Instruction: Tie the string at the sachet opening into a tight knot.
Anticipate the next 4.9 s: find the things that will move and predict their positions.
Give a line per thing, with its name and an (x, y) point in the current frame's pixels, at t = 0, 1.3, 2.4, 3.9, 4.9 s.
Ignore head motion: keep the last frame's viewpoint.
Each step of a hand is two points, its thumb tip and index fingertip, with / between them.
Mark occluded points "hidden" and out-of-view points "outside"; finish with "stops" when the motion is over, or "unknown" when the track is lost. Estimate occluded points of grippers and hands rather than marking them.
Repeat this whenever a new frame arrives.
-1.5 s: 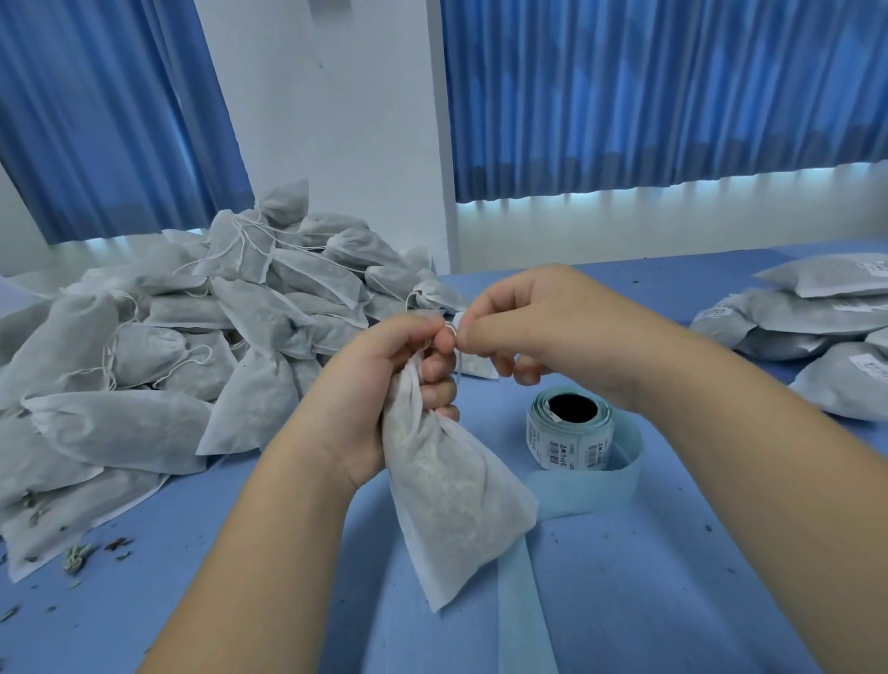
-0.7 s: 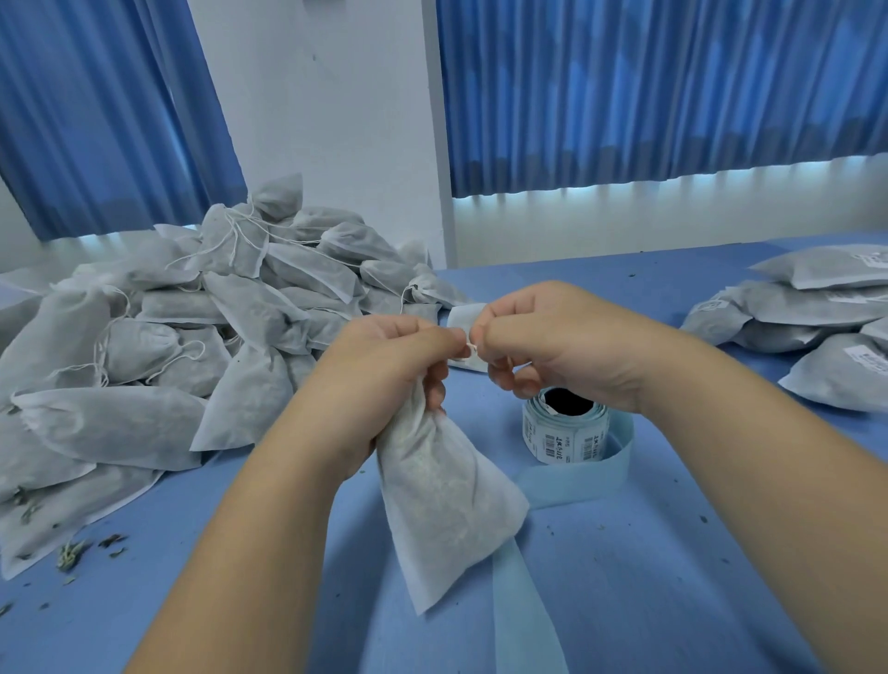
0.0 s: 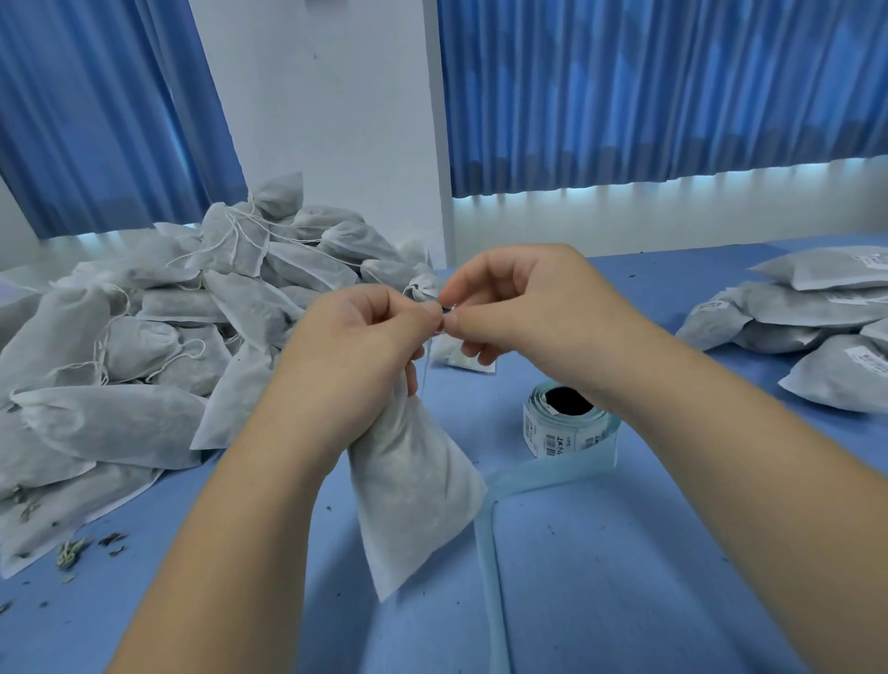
white drawstring sachet: (409, 486) (416, 520) (417, 495) (397, 468) (394, 466)
left hand: (445, 304)/(435, 343) (454, 345)/(454, 372) (459, 340)/(458, 367) (443, 333)/(444, 355) (423, 326)/(431, 352)
right hand: (440, 324)/(442, 310) (456, 357)/(464, 371) (466, 344)/(478, 363) (491, 332)/(491, 340) (475, 329)/(480, 328)

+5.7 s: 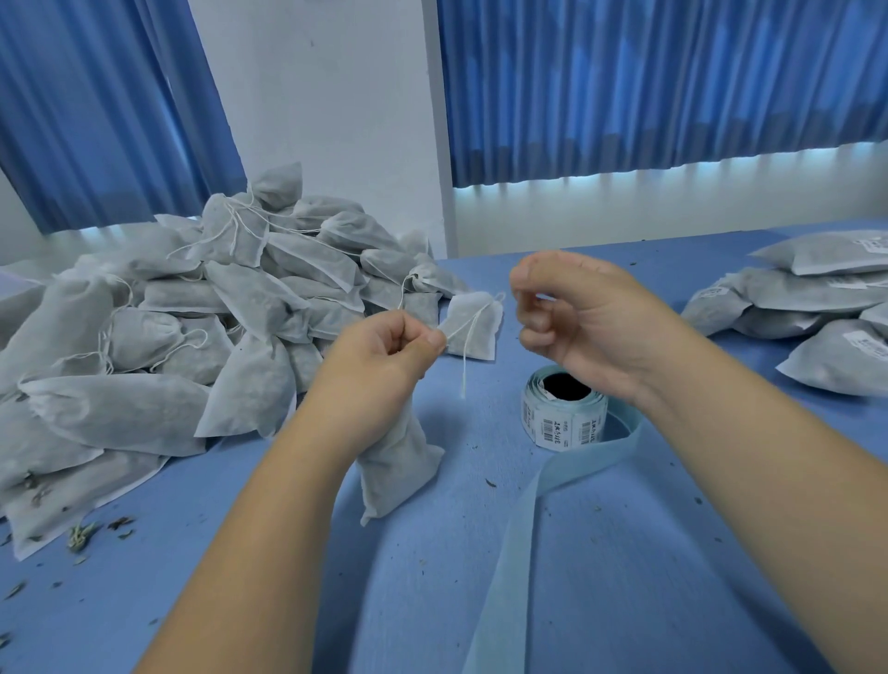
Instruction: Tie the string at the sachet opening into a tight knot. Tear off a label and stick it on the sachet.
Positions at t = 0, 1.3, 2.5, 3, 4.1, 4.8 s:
white drawstring sachet: (397, 459) (447, 373) (506, 352) (511, 355) (519, 388) (439, 482)
left hand: (436, 332)/(433, 355) (451, 331)/(445, 340) (537, 378)/(524, 337) (489, 316)/(526, 340) (546, 393)/(550, 388) (474, 483)/(441, 481)
right hand: (503, 283)/(529, 285) (465, 319)/(459, 323) (520, 300)/(540, 326) (516, 337)/(510, 356) (574, 448)/(580, 447) (550, 432)/(533, 401)

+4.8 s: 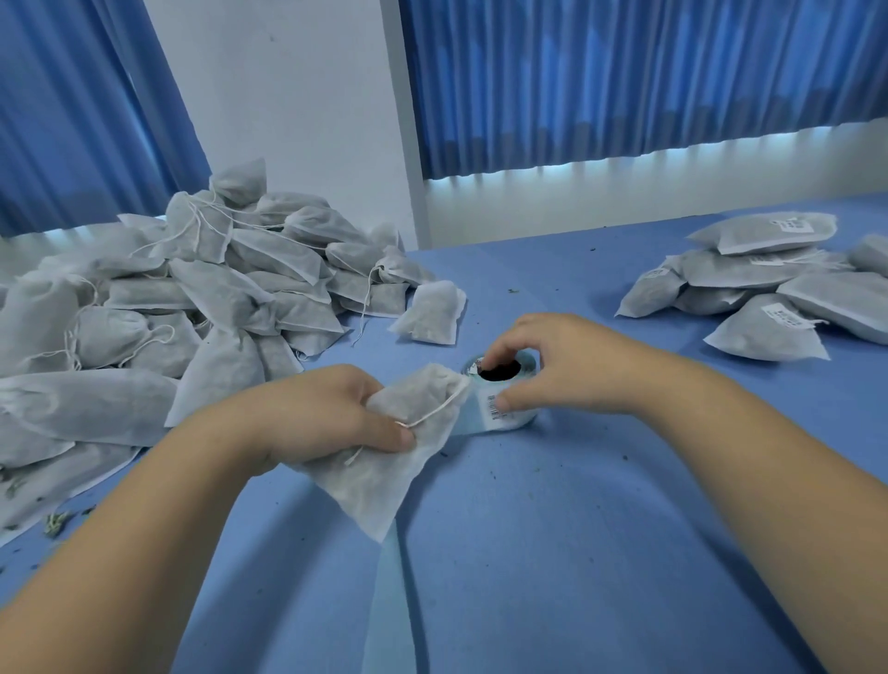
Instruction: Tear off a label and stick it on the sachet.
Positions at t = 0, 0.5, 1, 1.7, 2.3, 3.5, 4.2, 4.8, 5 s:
white drawstring sachet: (388, 452) (304, 436) (356, 448) (359, 388) (383, 383) (394, 402) (381, 387) (455, 439) (454, 428)
roll of barcode labels with blue backing strip: (501, 393) (479, 397) (487, 394) (500, 403) stops
white barcode label: hidden (401, 416) (436, 415) (448, 385) hidden hidden (444, 398) (437, 324) (436, 322)
left hand: (417, 448)/(394, 452) (326, 426)/(295, 428) (381, 440)/(378, 427) (375, 393)/(360, 396) (396, 392)/(412, 406) (398, 397)/(409, 413) (385, 383)/(397, 390) (443, 421)/(463, 421) (439, 413)/(464, 414)
right hand: (493, 404)/(478, 377) (453, 419)/(484, 399) (450, 384)/(497, 364) (282, 580)/(295, 595) (335, 538)/(355, 549) (415, 427)/(436, 440) (466, 406)/(469, 410) (457, 339)/(441, 343) (463, 332)/(451, 335)

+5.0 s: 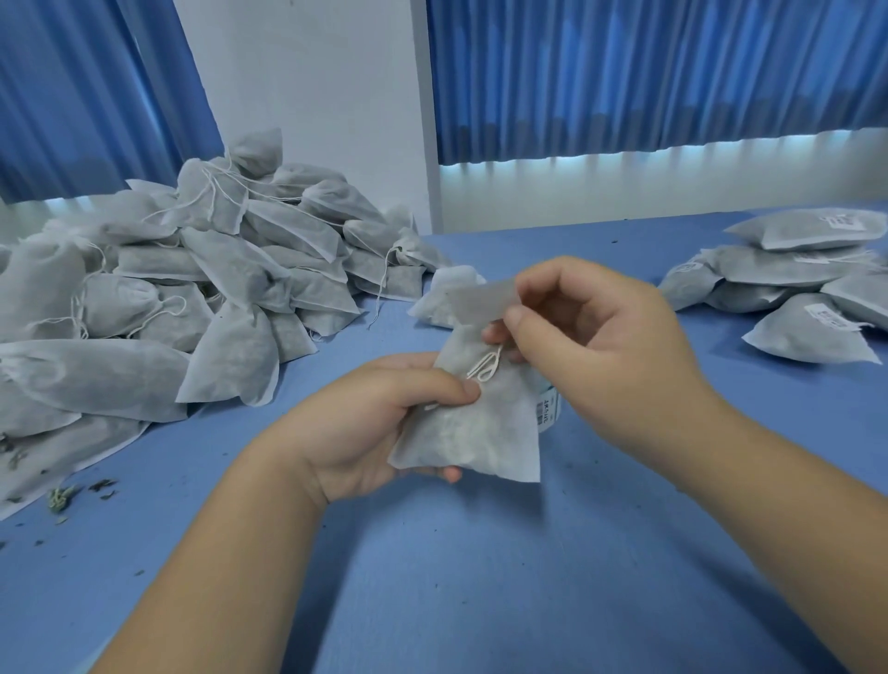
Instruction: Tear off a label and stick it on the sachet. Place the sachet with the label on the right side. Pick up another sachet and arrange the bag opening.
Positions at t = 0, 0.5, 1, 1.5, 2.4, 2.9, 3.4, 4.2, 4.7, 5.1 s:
white drawstring sachet: (475, 417) (463, 392) (483, 360) (501, 367) outside stops
white drawstring sachet: (233, 357) (233, 357) (233, 357) (233, 357) (233, 357) (233, 357) (249, 340) (427, 297) (408, 384) (397, 399)
white barcode label: (483, 302) (463, 338) (480, 325) (490, 329) outside stops
left hand: (480, 400)/(504, 402) (452, 374)/(500, 360) (471, 310)/(501, 342) (532, 319)/(506, 338) (665, 308)/(689, 298) (418, 273)/(433, 271) (258, 354)/(213, 342) (453, 271)/(460, 281) (450, 285)/(468, 308) (399, 295)/(426, 285)
right hand: (510, 314)/(501, 317) (505, 336)/(477, 335) (473, 336)/(510, 305) (507, 292)/(486, 342) (814, 265)/(820, 267) (507, 259)/(506, 263) (430, 309)/(429, 323) (425, 268)/(439, 255) (433, 267)/(433, 288) (428, 262)/(411, 237)

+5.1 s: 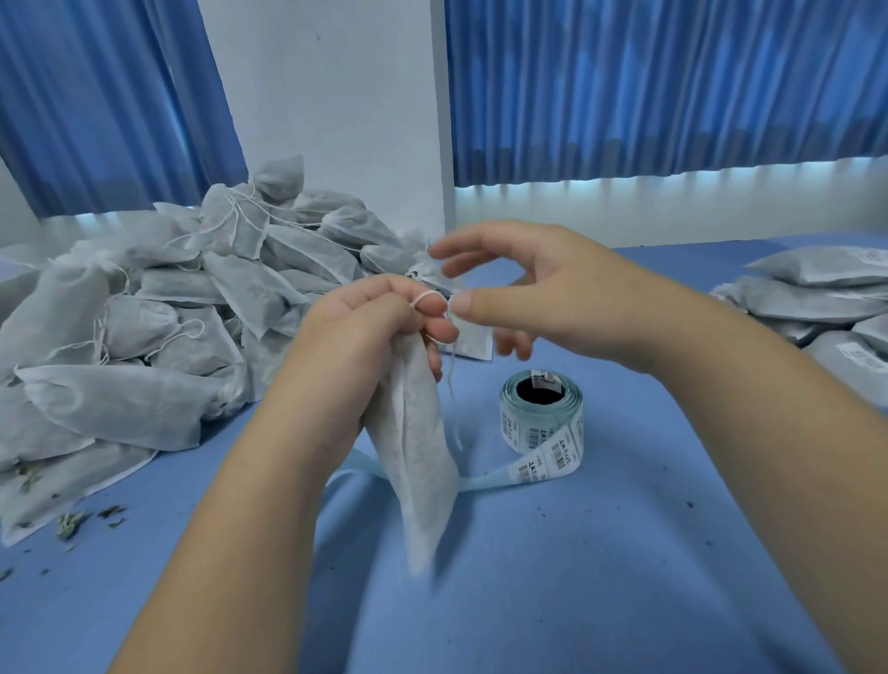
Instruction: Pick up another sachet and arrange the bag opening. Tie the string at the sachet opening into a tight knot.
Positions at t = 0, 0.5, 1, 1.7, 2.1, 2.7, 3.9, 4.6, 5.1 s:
white drawstring sachet: (415, 445) (364, 481) (405, 499) (439, 502) (461, 532) (482, 537) (461, 521) (462, 516) (455, 503)
left hand: (418, 333)/(446, 324) (430, 319)/(457, 320) (471, 324)/(497, 357) (529, 344)/(540, 395) (540, 391)/(554, 412) (525, 371)/(523, 389) (546, 377)/(533, 390) (526, 348)/(518, 379) (523, 354)/(519, 397)
right hand: (448, 300)/(432, 275) (444, 300)/(457, 322) (522, 301)/(517, 317) (527, 362)/(533, 398) (530, 355)/(537, 372) (529, 359)/(536, 379) (547, 382)/(548, 388) (531, 358)/(522, 380) (529, 358)/(533, 385)

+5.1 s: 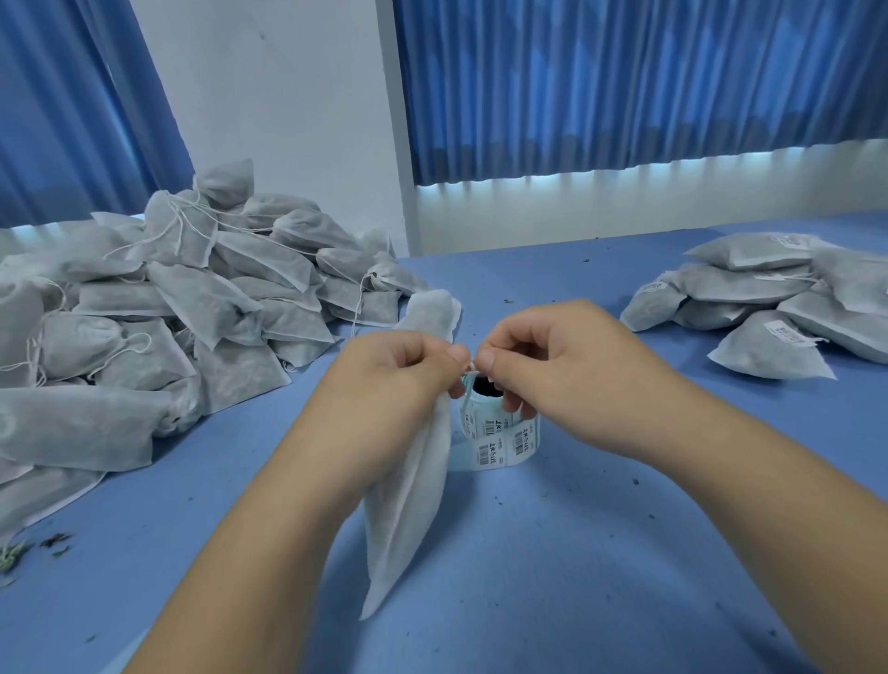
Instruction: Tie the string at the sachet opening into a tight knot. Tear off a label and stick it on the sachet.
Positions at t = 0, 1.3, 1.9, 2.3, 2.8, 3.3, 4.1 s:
white drawstring sachet: (405, 497) (393, 513) (381, 498) (451, 406) (431, 394) (436, 383) (409, 375)
left hand: (468, 349)/(465, 391) (497, 374)/(473, 393) (470, 355)/(464, 379) (473, 417)/(500, 370) (402, 326)/(417, 369) (453, 353)/(474, 356) (390, 372)/(434, 329)
right hand: (474, 352)/(478, 378) (506, 319)/(512, 332) (527, 305)/(537, 318) (586, 292)/(597, 300) (469, 335)/(476, 357) (468, 377)/(445, 383) (477, 422)/(447, 411)

